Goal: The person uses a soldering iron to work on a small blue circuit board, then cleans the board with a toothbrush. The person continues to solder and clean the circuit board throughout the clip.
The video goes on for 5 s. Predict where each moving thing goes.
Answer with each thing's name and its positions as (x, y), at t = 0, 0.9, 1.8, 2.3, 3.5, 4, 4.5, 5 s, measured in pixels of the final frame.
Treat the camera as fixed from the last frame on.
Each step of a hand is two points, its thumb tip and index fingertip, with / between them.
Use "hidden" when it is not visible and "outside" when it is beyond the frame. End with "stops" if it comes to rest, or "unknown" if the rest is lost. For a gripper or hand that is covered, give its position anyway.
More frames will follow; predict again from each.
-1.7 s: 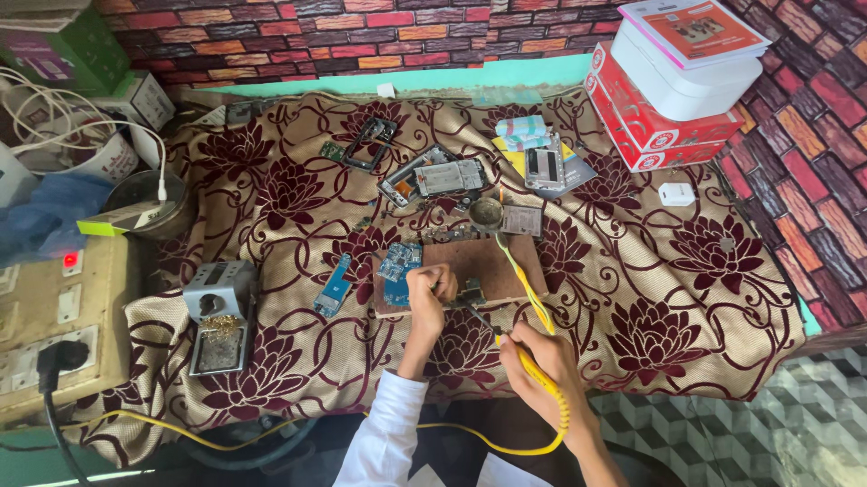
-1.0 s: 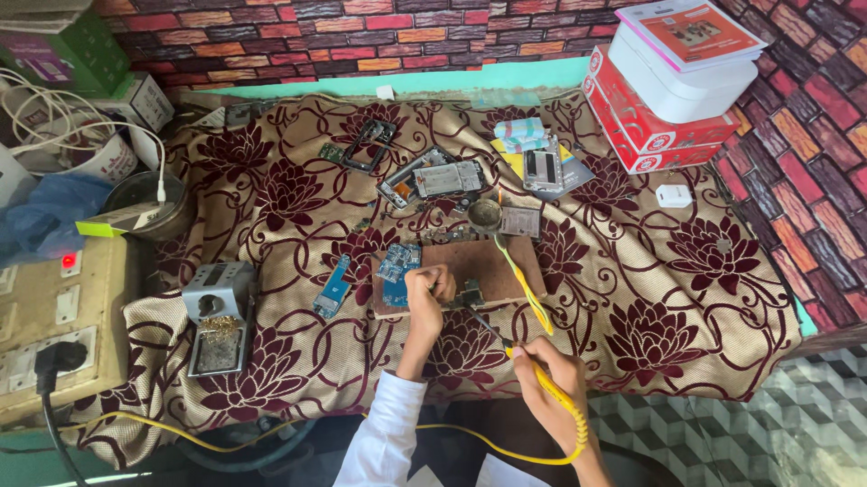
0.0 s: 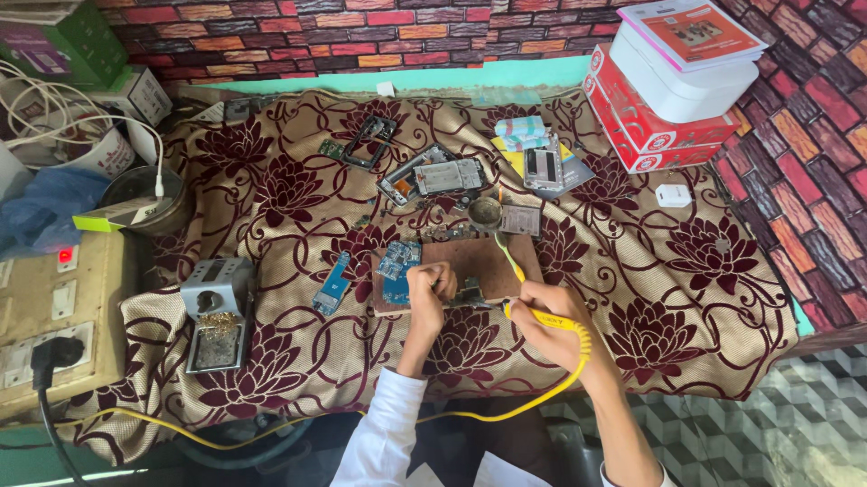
yellow soldering iron: (536, 317) (535, 316) (530, 327) (545, 337) (539, 342) (539, 342) (537, 330) (535, 332)
right hand: (512, 306)/(527, 317) (509, 304)/(524, 318) (503, 315)/(517, 321) (524, 324)/(532, 334) (515, 329)/(524, 336) (516, 329)/(525, 336) (512, 324)/(523, 330) (513, 321)/(525, 331)

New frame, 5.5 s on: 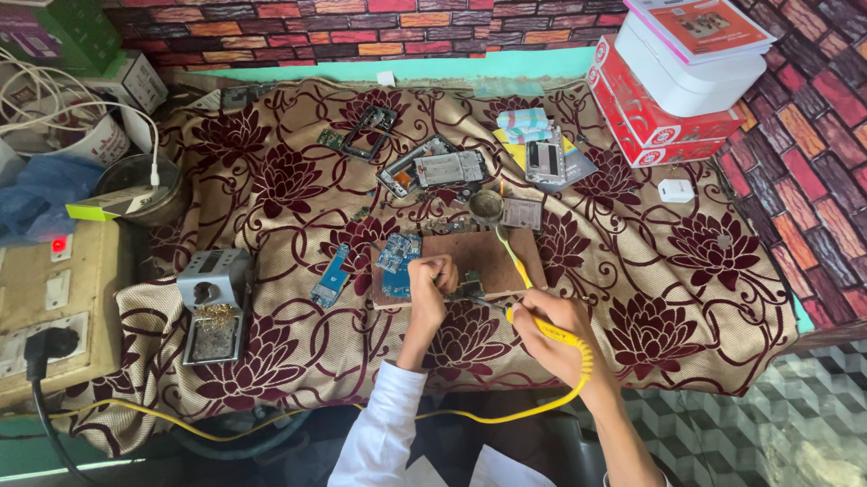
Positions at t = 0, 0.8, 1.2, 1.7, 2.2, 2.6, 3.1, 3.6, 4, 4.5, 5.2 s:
yellow soldering iron: (538, 325) (540, 324) (536, 325) (538, 326) (537, 325) (551, 332) (543, 329) (498, 365) (467, 391) (470, 394) (486, 386)
right hand: (518, 311)/(525, 319) (519, 312)/(526, 325) (512, 314)/(525, 322) (517, 313)/(526, 323) (516, 313)/(525, 321) (533, 318)/(534, 332) (522, 313)/(535, 332) (484, 343)/(493, 356) (458, 380)/(466, 374) (460, 379)/(467, 375) (475, 365)/(483, 376)

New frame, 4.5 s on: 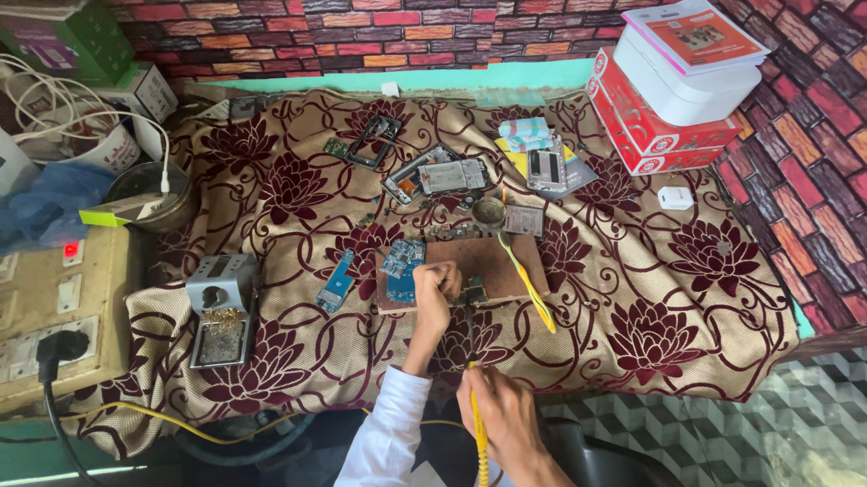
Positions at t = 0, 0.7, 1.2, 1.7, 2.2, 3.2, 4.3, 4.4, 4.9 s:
yellow soldering iron: (474, 398) (491, 389) (493, 387) (496, 386) (496, 388) (515, 379) (514, 365) stops
right hand: (465, 383)/(471, 379) (479, 369)/(487, 380) (482, 370)/(490, 378) (484, 368)/(492, 377) (483, 369)/(493, 380) (501, 362)/(507, 370) (499, 343)/(509, 357) stops

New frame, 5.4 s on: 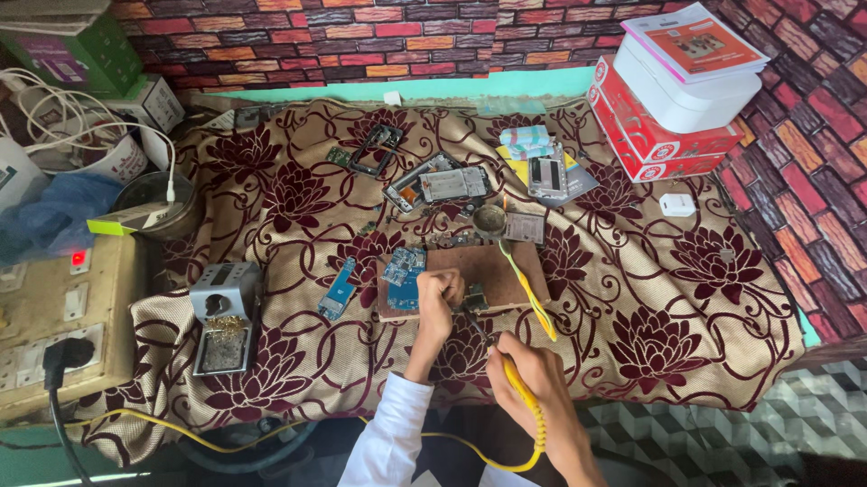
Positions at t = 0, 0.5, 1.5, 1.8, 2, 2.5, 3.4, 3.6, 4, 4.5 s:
yellow soldering iron: (509, 368) (513, 369) (540, 358) (531, 359) (531, 368) (556, 351) (566, 337) (560, 339) (553, 343) (563, 322)
right hand: (491, 349)/(507, 364) (496, 349)/(510, 365) (520, 339)/(532, 356) (514, 337)/(524, 356) (515, 345)/(527, 364) (539, 329)/(540, 343) (551, 318)/(552, 336) (544, 322)/(547, 339) (535, 327)/(540, 344) (546, 303)/(545, 317)

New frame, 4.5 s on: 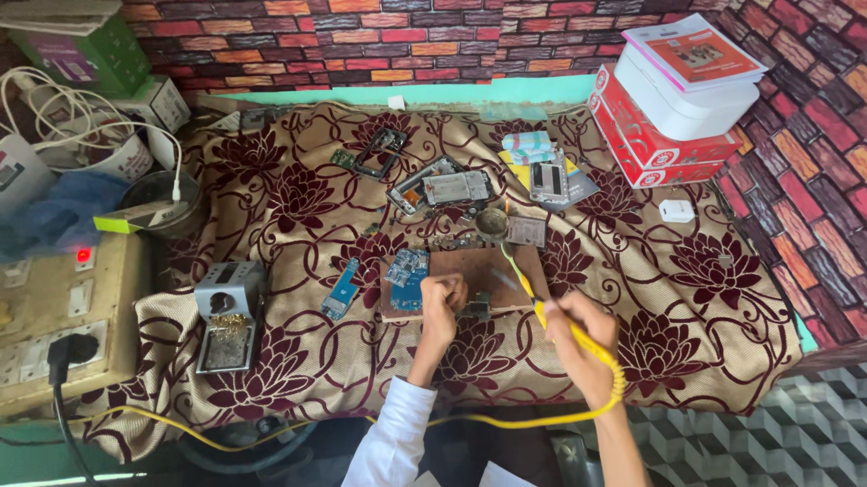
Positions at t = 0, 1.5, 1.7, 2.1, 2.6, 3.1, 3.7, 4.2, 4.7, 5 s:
yellow soldering iron: (566, 326) (235, 305) (211, 330) (206, 341) (204, 313) (217, 315) stops
yellow-green toothbrush: (526, 283) (526, 283) (526, 283) (526, 283) (526, 283) (522, 280) (539, 280) (522, 348) (529, 311) (540, 311)
slim metal hand tool: hidden hidden hidden hidden (427, 306) (319, 335) (219, 465) (470, 299) (484, 307) (491, 296)
left hand: (447, 281)/(444, 303) (438, 297)/(436, 310) (432, 297)/(435, 310) (431, 296)/(437, 309) (425, 293)/(436, 303) (309, 326)/(329, 336) (211, 474)/(241, 445) (451, 294)/(453, 307) (494, 306)/(487, 299) (495, 308)/(494, 280)
right hand: (549, 307)/(548, 322) (213, 300)/(232, 310) (207, 335)/(212, 338) (209, 327)/(186, 321) (245, 297)/(212, 285) (524, 272)/(525, 273) (549, 304)/(544, 288) (536, 364)/(533, 354) (529, 326)/(535, 322) (540, 332)/(544, 329)

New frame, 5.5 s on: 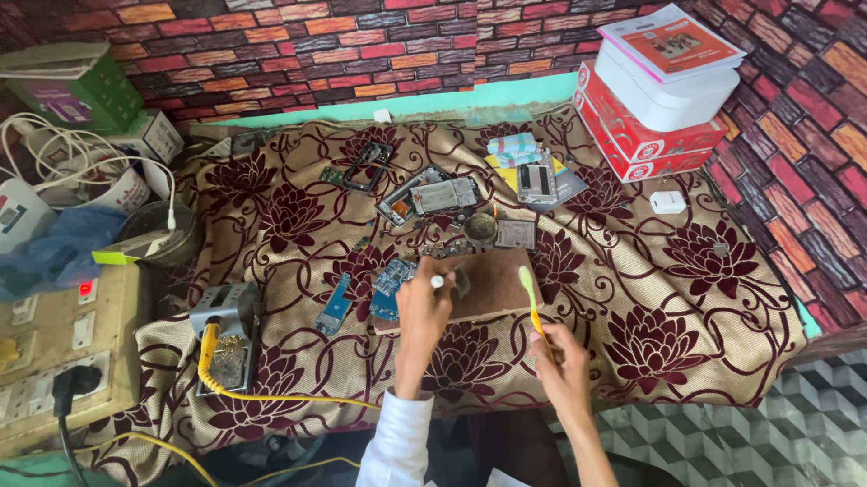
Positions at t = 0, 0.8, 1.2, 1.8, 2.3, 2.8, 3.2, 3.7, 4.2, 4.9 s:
yellow-green toothbrush: (535, 315) (494, 338) (510, 329) (499, 330) (504, 346) (505, 355) (494, 343) (490, 347) (492, 323) (501, 333)
small dark circuit board: (457, 284) (479, 310) (474, 308) (469, 313) (472, 298) (475, 302) (473, 302) (475, 302) (476, 305) (467, 301)
slim metal hand tool: (438, 283) (458, 330) (461, 331) (461, 324) (457, 305) (457, 301) (458, 301) (457, 300) (457, 298) (467, 311)
left hand: (449, 274)/(442, 272) (467, 317)/(455, 297) (463, 323)/(449, 301) (452, 316)/(463, 297) (445, 305)/(459, 289) (444, 302)/(463, 287) (446, 307)/(461, 288) (445, 303)/(462, 289) (443, 307)/(461, 288) (469, 309)/(458, 294)
right hand: (532, 338)/(531, 335) (518, 374)/(501, 329) (526, 360)/(518, 322) (525, 371)/(507, 325) (532, 383)/(510, 342) (525, 397)/(513, 349) (509, 380)/(500, 330) (502, 385)/(499, 336) (500, 356)/(498, 314) (511, 369)/(510, 352)

